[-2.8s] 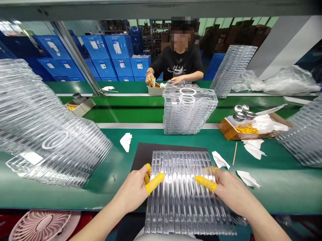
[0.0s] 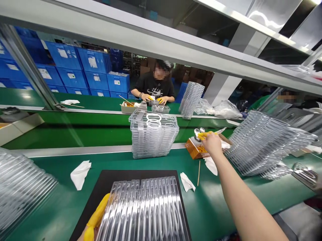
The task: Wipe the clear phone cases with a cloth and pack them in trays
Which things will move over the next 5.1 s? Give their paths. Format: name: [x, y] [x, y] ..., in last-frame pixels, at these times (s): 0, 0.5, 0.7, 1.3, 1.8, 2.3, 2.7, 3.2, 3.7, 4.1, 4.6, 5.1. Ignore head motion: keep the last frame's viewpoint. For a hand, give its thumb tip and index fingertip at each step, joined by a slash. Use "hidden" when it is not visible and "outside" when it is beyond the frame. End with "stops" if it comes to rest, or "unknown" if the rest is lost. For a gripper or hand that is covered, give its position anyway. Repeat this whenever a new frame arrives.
stack of clear phone cases: hidden hidden hidden [138, 229] [134, 231] [144, 218] [140, 225] [145, 228] outside [142, 240] [142, 237] [142, 234]
white wiping cloth: hidden hidden hidden [130, 239] [111, 229] outside outside outside [142, 197] [142, 193] [153, 185] outside
right hand: [200, 134]/[203, 133] [200, 136]/[204, 135] [201, 135]/[204, 136] [132, 230]/[124, 236] [109, 223]/[100, 234] outside [115, 238]/outside outside [145, 203]/[138, 208] [145, 210]/[139, 217] [156, 191]/[149, 192] outside

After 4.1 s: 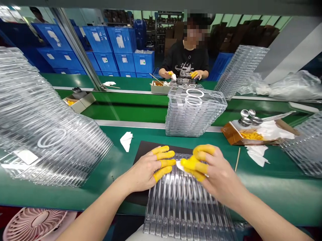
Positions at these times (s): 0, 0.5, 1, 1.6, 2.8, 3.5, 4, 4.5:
stack of clear phone cases: [185, 199] [185, 197] [182, 195] [181, 195] [181, 191] [184, 188] [184, 188] [185, 184]
white wiping cloth: [180, 165] [190, 161] outside [197, 217] hidden [226, 172] [229, 229] [256, 186]
left hand: [170, 169]/[179, 164] [176, 163]/[184, 156] [181, 159]/[199, 164] [187, 158]/[197, 160] [222, 139]/[217, 154] [225, 143]/[218, 155] [225, 142]/[217, 153] [229, 143]/[216, 152]
right hand: [189, 179]/[182, 182] [198, 166]/[190, 165] [202, 238]/[190, 240] [212, 210]/[204, 212] [218, 226]/[210, 233] [235, 184]/[224, 179] [239, 232]/[224, 226] [266, 187]/[249, 178]

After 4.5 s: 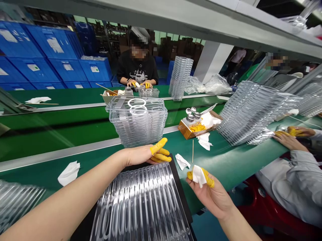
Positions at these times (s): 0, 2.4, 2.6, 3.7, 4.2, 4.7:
stack of clear phone cases: [140, 206] [140, 198] [138, 200] [137, 204] [140, 202] [142, 207]
white wiping cloth: [199, 176] [133, 232] [132, 224] [130, 172] outside [114, 233]
left hand: [171, 147]/[170, 154] [84, 214]/[105, 196] [92, 214]/[109, 196] [98, 218]/[113, 200] stops
right hand: [204, 175]/[195, 170] [139, 225]/[136, 229] unknown

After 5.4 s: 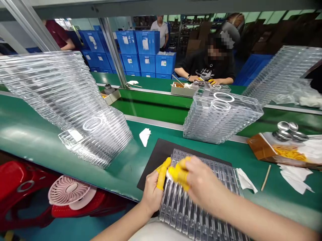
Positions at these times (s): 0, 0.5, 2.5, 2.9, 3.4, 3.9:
stack of clear phone cases: [202, 195] [201, 196] [194, 190] [198, 196] [202, 204] [205, 210]
white wiping cloth: [170, 174] [192, 174] [265, 202] stops
left hand: [167, 171]/[174, 166] [167, 171]/[173, 167] [164, 173]/[163, 169] [165, 184]/[172, 176] [166, 188]/[173, 175] [169, 192]/[174, 171]
right hand: [178, 177]/[175, 183] [205, 179]/[196, 182] [289, 216]/[290, 204] [238, 223]/[225, 196] [242, 230]/[231, 201] [258, 238]/[245, 215]

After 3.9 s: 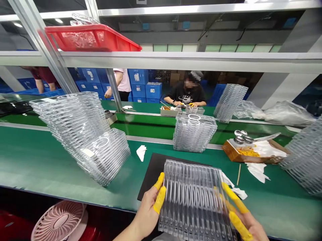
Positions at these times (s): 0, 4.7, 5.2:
stack of clear phone cases: [194, 201] [190, 173] [191, 171]
white wiping cloth: [240, 193] hidden [198, 144]
left hand: [165, 188]/[168, 174] [186, 150]/[192, 158] [185, 147]/[191, 158]
right hand: [231, 213]/[223, 201] [239, 134]/[243, 135] [206, 148]/[202, 150]

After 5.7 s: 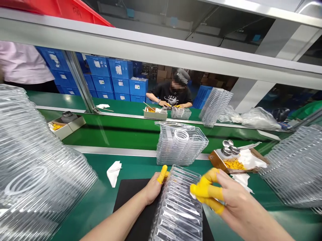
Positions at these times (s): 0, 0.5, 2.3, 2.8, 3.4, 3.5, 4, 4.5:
stack of clear phone cases: [180, 204] [181, 204] [180, 221] [179, 220] [170, 217] [168, 220] [178, 239] [179, 236]
white wiping cloth: [193, 194] [205, 197] outside [248, 217] [249, 231] stops
left hand: [171, 172]/[171, 185] [168, 169]/[172, 183] [171, 172]/[174, 179] [165, 169]/[174, 182] [143, 235]/[150, 218] outside/[151, 225] [140, 213]/[137, 187] [146, 217]/[144, 190]
right hand: [195, 189]/[188, 193] [210, 204]/[197, 195] outside [260, 237]/[256, 228] [192, 190]/[177, 178] [191, 186]/[178, 177] [220, 232]/outside [219, 236]/outside

